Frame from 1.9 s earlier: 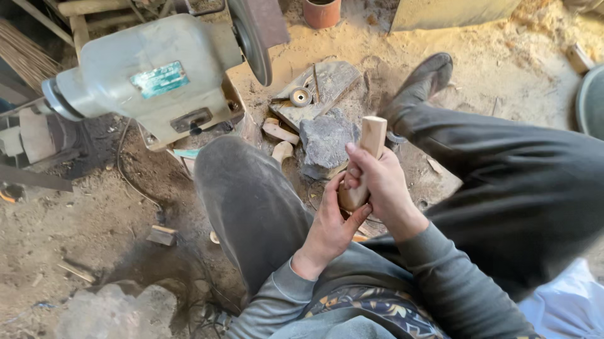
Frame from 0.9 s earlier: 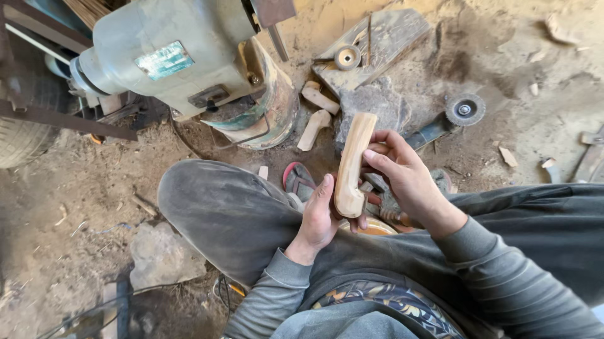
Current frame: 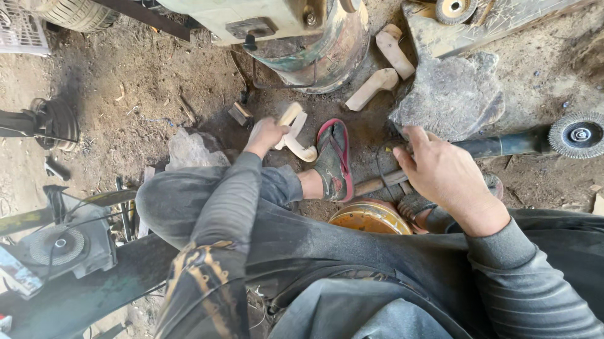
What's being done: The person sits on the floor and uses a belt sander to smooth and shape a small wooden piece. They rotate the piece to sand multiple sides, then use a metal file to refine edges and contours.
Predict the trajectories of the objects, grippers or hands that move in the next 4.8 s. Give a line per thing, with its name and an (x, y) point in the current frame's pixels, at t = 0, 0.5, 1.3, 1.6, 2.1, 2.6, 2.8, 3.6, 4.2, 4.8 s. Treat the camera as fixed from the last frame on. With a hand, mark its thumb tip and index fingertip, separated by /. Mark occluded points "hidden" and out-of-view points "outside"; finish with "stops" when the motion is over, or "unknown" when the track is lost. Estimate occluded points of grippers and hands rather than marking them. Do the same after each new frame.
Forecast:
smooth pale curved wooden handle: (286, 118) (292, 123) (297, 106) (298, 98) (313, 88) stops
smooth pale curved wooden handle: (299, 149) (298, 146) (308, 132) (307, 113) stops
smooth pale curved wooden handle: (294, 129) (294, 129) (284, 123) (291, 93) (290, 98) stops
rough-cut wooden handle blank: (372, 89) (372, 89) (372, 89) (372, 89) (372, 89) (372, 89) (372, 89) (363, 80) (375, 75) (409, 73)
left hand: (289, 128)/(277, 129) (304, 128)/(305, 135) (307, 119)/(288, 112) (292, 112)/(277, 101) (359, 110)/(350, 90) (294, 70)/(291, 67) (177, 28)/(166, 12) (369, 88)/(359, 73) (363, 79)/(372, 86) (393, 73)/(418, 73)
right hand: (396, 151)/(411, 133) (394, 160)/(405, 140) (390, 162)/(405, 152) (390, 163)/(401, 145) (392, 160)/(401, 143) (391, 166)/(403, 155) (389, 171)/(400, 160) (400, 165)/(407, 155) (409, 152)/(419, 145) outside

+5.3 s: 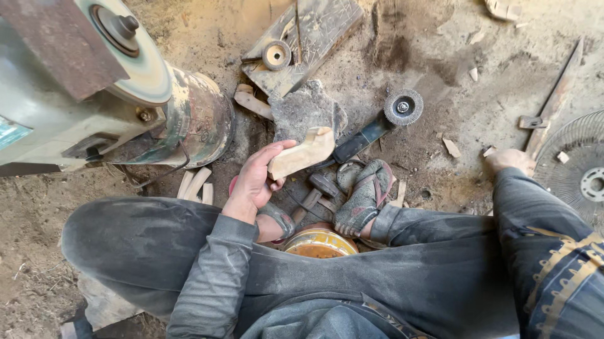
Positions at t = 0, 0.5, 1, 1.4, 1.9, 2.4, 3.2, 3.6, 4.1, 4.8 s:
rough-cut wooden handle blank: (302, 154) (278, 141) (270, 128) (279, 126) (284, 124) (285, 122) (282, 125) (282, 118) (284, 121) (280, 118)
machete with brown wooden grip: (552, 108) (544, 124) (516, 113) (302, 121) (300, 133) (302, 120) (297, 127) (294, 123) (297, 106) (304, 124)
left hand: (276, 148)/(291, 145) (258, 139)/(261, 137) (271, 120)/(257, 116) (258, 116)/(265, 110) (259, 108)/(268, 104) (255, 104)/(267, 101) (252, 99)/(267, 103) (254, 96)/(263, 92) (254, 97)/(268, 97) (244, 93)/(254, 88)
right hand: (491, 150)/(512, 158) (500, 156)/(524, 160) (489, 128)/(485, 131) (320, 182)/(325, 186) (320, 182)/(323, 179) (319, 177)/(323, 180) (317, 179)/(318, 175) (316, 173)/(321, 174) (317, 174)/(323, 177) (326, 182)/(325, 182)

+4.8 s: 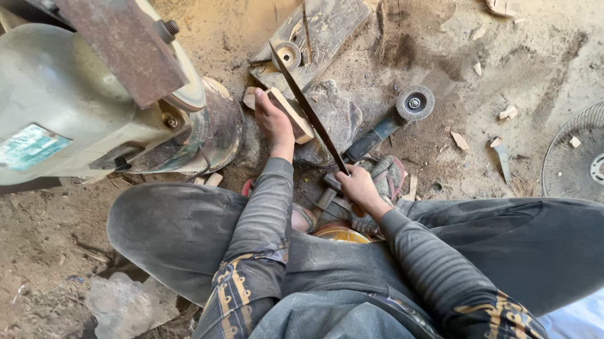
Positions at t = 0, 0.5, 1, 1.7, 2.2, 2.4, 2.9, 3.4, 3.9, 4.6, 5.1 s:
rough-cut wooden handle blank: (291, 115) (285, 122) (298, 129) (296, 129) (313, 124) (321, 135) (296, 123) (298, 117) (306, 123) (315, 121) (313, 123)
machete with brown wooden grip: (313, 121) (346, 118) (335, 119) (339, 130) (351, 140) (349, 134) (328, 121) (323, 109) (308, 110) (290, 90) (283, 90)
left hand: (257, 92)/(263, 88) (241, 116)/(241, 112) (258, 133)/(264, 131) (302, 129)/(292, 131) (319, 137)/(301, 121) (325, 143)/(303, 113) (289, 112)/(265, 103) (274, 104)/(272, 99) (277, 104)/(281, 108) (289, 108)/(289, 108) (288, 110)/(285, 107)
right hand: (339, 174)/(336, 175) (345, 175)/(346, 176) (340, 176)/(341, 183) (338, 186)/(345, 194) (357, 183)/(365, 190) (358, 179)/(366, 186) (349, 178)/(354, 170) (341, 164)/(349, 163) (340, 169)/(353, 170) (340, 169)/(352, 175) (339, 173)/(350, 177)

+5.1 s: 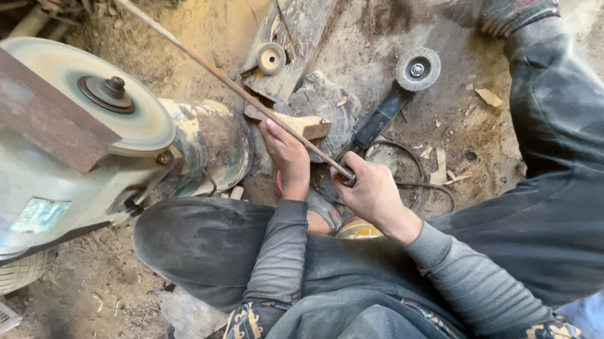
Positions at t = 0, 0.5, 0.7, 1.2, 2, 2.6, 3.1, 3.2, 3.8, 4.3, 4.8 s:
machete with brown wooden grip: (260, 106) (253, 110) (285, 123) (289, 120) (298, 117) (307, 111) (302, 111) (306, 113) (309, 112) (294, 98) (276, 99)
left hand: (270, 124)/(272, 118) (271, 127)/(272, 119) (266, 128)/(277, 123) (270, 130)/(278, 127) (270, 131)/(279, 130) (268, 126)/(272, 123) (268, 120)/(274, 120) (269, 122)/(275, 121) (274, 114)/(276, 114) stops
right hand: (336, 175)/(350, 176) (335, 178)/(347, 179) (335, 173)/(345, 169) (336, 173)/(346, 169) (339, 180)/(344, 176) (343, 177)/(346, 175) (347, 164)/(354, 159) (346, 170)/(349, 164) (346, 163)/(353, 155) (344, 167)/(350, 163) (338, 166)/(349, 167)

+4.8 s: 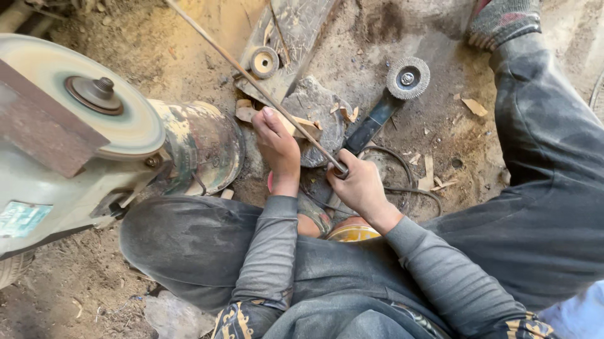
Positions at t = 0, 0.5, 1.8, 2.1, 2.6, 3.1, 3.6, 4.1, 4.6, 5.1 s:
rough-cut wooden handle blank: (294, 125) (293, 123) (303, 148) (301, 146) (303, 146) (305, 145) (306, 142) (308, 138) stops
machete with brown wooden grip: (270, 99) (294, 89) (267, 96) (285, 109) (294, 106) (299, 106) (303, 108) (314, 104) stops
left hand: (267, 111)/(270, 112) (266, 113)/(270, 114) (288, 135)/(296, 143) (291, 134)/(299, 142) (290, 131)/(298, 142) (293, 130)/(299, 142) (293, 130)/(299, 141) (291, 128)/(299, 143) (294, 129)/(300, 141) (285, 121)/(289, 123)
right hand: (331, 168)/(342, 168) (339, 165)/(345, 163) (332, 172)/(341, 168) (334, 171)/(342, 169) (336, 166)/(342, 161) (338, 163)/(344, 158) (342, 163)/(350, 158) (343, 156)/(351, 153) stops

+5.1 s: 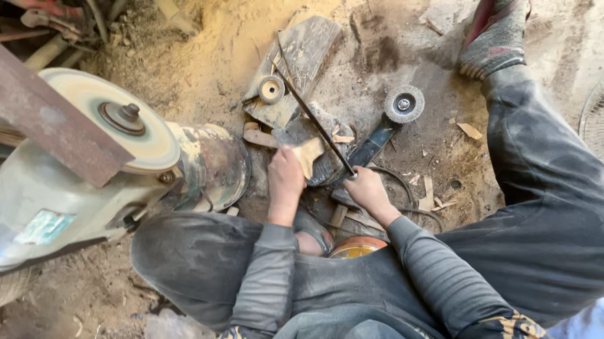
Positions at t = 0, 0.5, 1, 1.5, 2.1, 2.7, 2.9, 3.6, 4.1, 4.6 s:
rough-cut wooden handle blank: (307, 153) (295, 157) (297, 160) (317, 144) (320, 141) (322, 138) (325, 141) (325, 138) (325, 137) (306, 137)
machete with brown wooden grip: (318, 125) (299, 121) (319, 154) (294, 139) (287, 128) (296, 127) (296, 135) (305, 132) (302, 134) (342, 115)
left hand: (288, 139)/(291, 141) (273, 150)/(290, 148) (259, 160)/(274, 161) (290, 154)/(303, 155) (293, 143)/(302, 139) (291, 140)/(306, 145) (291, 140)/(303, 140) (294, 138)/(305, 140) (293, 140)/(305, 138) (291, 147)/(282, 145)
right hand: (343, 176)/(347, 173) (338, 184)/(339, 174) (343, 190)/(348, 190) (336, 190)/(346, 192) (327, 184)/(339, 185) (333, 182)/(344, 182) (335, 179)/(339, 173) (339, 188)/(343, 181) (337, 188)/(341, 184) (349, 185)/(358, 185)

